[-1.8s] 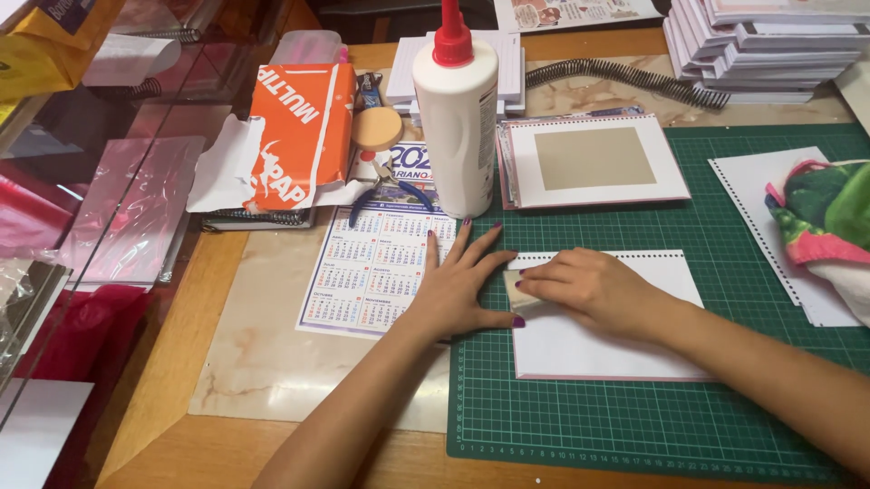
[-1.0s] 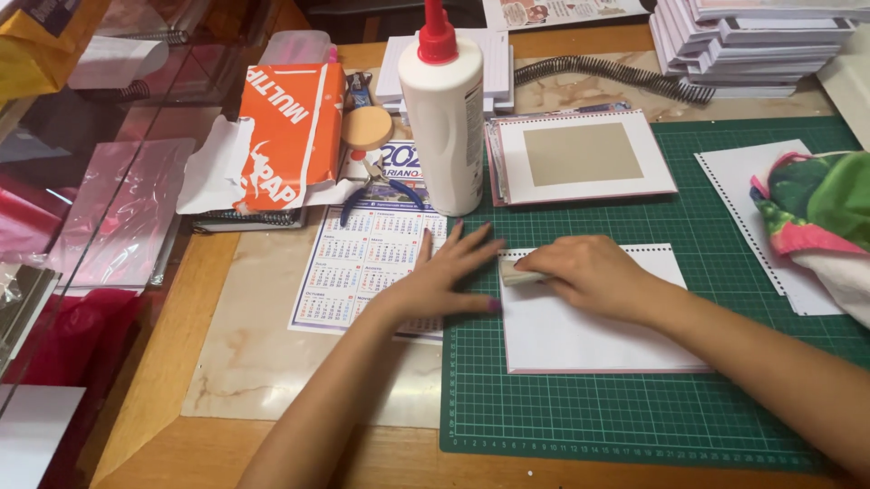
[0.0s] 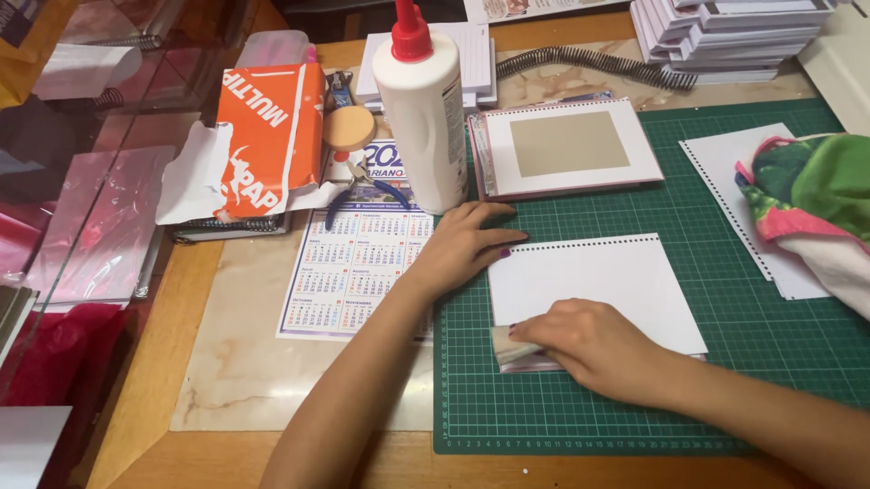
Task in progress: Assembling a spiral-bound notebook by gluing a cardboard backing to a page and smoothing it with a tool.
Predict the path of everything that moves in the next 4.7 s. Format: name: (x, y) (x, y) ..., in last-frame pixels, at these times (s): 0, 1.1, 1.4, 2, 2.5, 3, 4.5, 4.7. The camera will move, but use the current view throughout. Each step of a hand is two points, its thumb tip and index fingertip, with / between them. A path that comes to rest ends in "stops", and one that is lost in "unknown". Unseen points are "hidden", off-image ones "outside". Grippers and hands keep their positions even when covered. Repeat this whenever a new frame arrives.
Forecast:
beige flat smoothing tool: (518, 345) (553, 250) (545, 307) (537, 322) (594, 256) (581, 286) (639, 308) (617, 252)
left hand: (510, 249)/(525, 235) (510, 267)/(527, 246) (506, 273)/(524, 248) (506, 274)/(522, 250) (508, 269)/(529, 242) (545, 308)/(548, 253) (564, 317)/(570, 251) (565, 318)/(571, 251)
right hand: (540, 348)/(517, 338) (578, 258)/(556, 245) (568, 309)/(546, 302) (563, 315)/(533, 315) (611, 265)/(587, 253) (586, 299)/(564, 301) (659, 313)/(639, 297) (638, 269)/(617, 251)

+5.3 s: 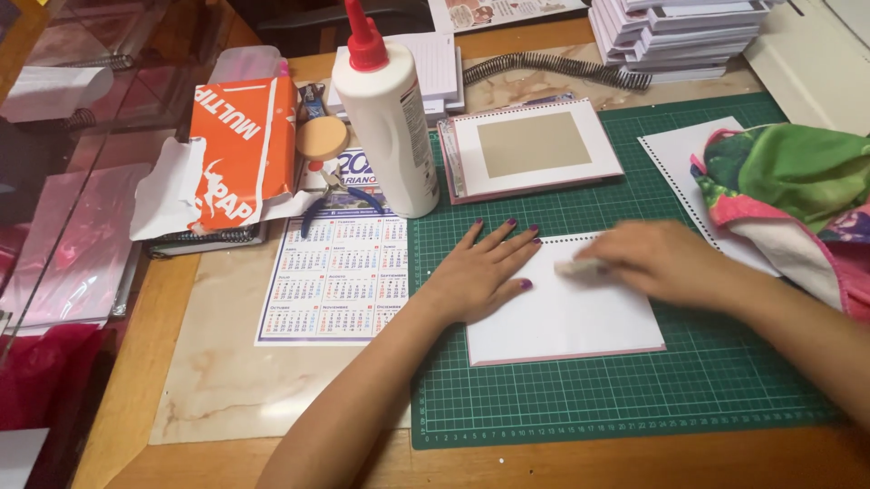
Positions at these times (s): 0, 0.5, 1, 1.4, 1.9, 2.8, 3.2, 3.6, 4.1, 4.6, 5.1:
beige flat smoothing tool: (582, 268) (568, 328) (647, 308) (634, 294) (667, 314) (626, 311) (602, 234) (638, 327) (643, 304) (682, 304) (691, 304)
right hand: (603, 275)/(577, 265) (579, 316)/(551, 337) (658, 317)/(626, 340) (663, 279)/(609, 303) (707, 307)/(646, 324) (640, 319)/(631, 306) (617, 245)/(606, 232) (660, 321)/(630, 322) (659, 319)/(620, 341) (704, 314)/(660, 346) (713, 315)/(670, 347)

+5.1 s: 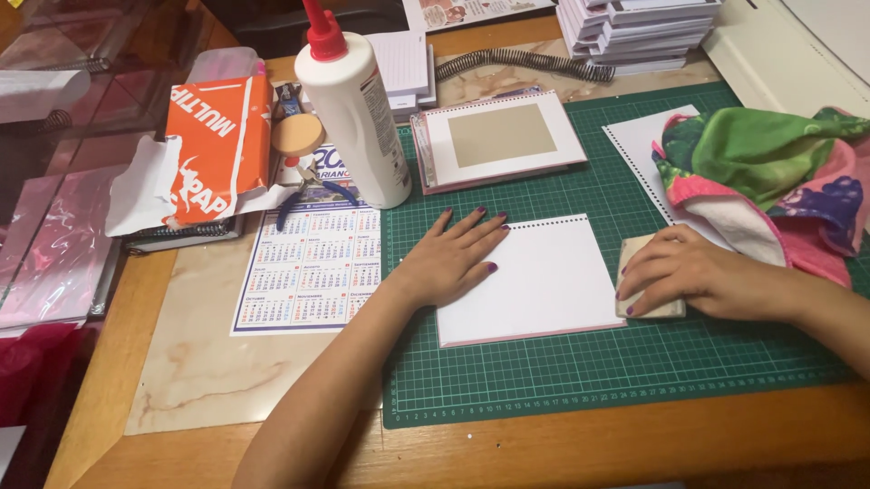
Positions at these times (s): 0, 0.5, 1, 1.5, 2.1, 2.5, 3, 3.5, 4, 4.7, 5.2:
beige flat smoothing tool: (650, 278) (652, 272) (637, 215) (650, 199) (539, 262) (549, 280) (538, 295) (514, 307) (469, 319) (435, 319) (428, 315)
left hand: (493, 265)/(507, 228) (497, 265)/(512, 226) (495, 252)/(487, 248) (497, 250)/(469, 276) (664, 355)/(627, 293) (672, 354)/(618, 285) (675, 355)/(618, 286) (649, 336)/(616, 288) (639, 331)/(613, 278) (637, 330)/(610, 287) (633, 327)/(609, 293)
right hand: (671, 288)/(631, 320) (669, 272)/(634, 294) (638, 196)/(606, 172) (646, 148)/(575, 183) (561, 265)/(528, 277) (558, 297)/(542, 311) (550, 305)/(552, 295) (524, 322)/(530, 307) (471, 333)/(477, 312) (438, 332)/(443, 315) (436, 331)/(433, 313)

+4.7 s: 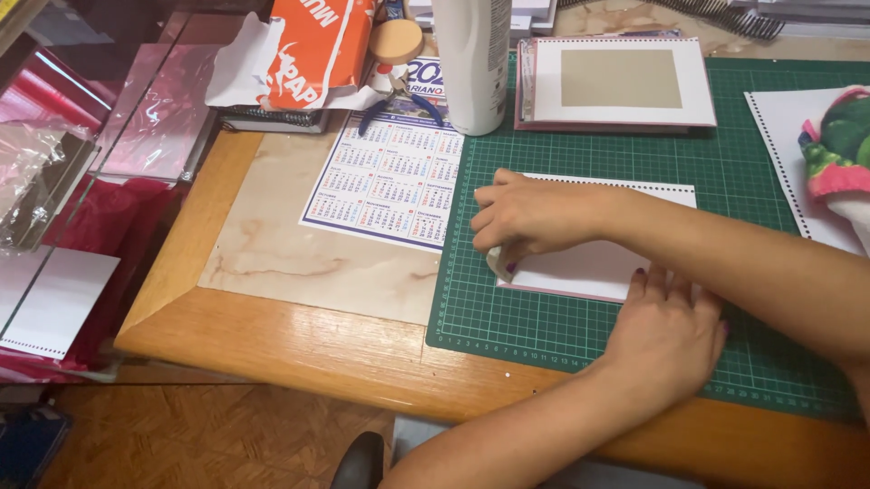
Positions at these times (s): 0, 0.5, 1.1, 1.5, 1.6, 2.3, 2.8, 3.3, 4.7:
beige flat smoothing tool: (502, 259) (495, 255) (603, 194) (637, 185) (600, 210) (550, 266) (530, 268) (505, 266) (521, 222)
left hand: (722, 327)/(703, 275) (719, 322)/(699, 281) (719, 320)/(710, 271) (715, 316)/(710, 270) (716, 313)/(709, 265) (722, 323)/(707, 264) (719, 322)/(697, 270) (721, 323)/(699, 274) (628, 305)/(616, 257)
right hand: (501, 273)/(512, 257) (499, 272)/(501, 253) (608, 216)/(573, 187) (636, 180)/(580, 158) (593, 237)/(562, 195) (540, 276)/(562, 258) (519, 268)/(541, 259) (489, 265)/(514, 253) (520, 245)/(513, 221)

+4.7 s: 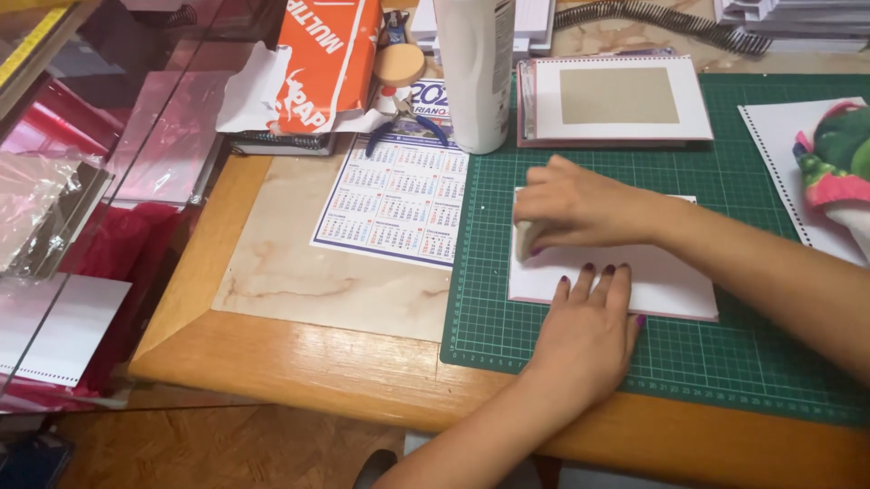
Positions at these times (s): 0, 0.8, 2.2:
beige flat smoothing tool: (526, 238) (536, 166) (490, 208)
left hand: (635, 316)/(620, 269) (638, 311)/(624, 266) (477, 168)/(462, 140)
right hand: (526, 259)/(518, 237) (542, 178)/(539, 163) (515, 215)/(498, 213)

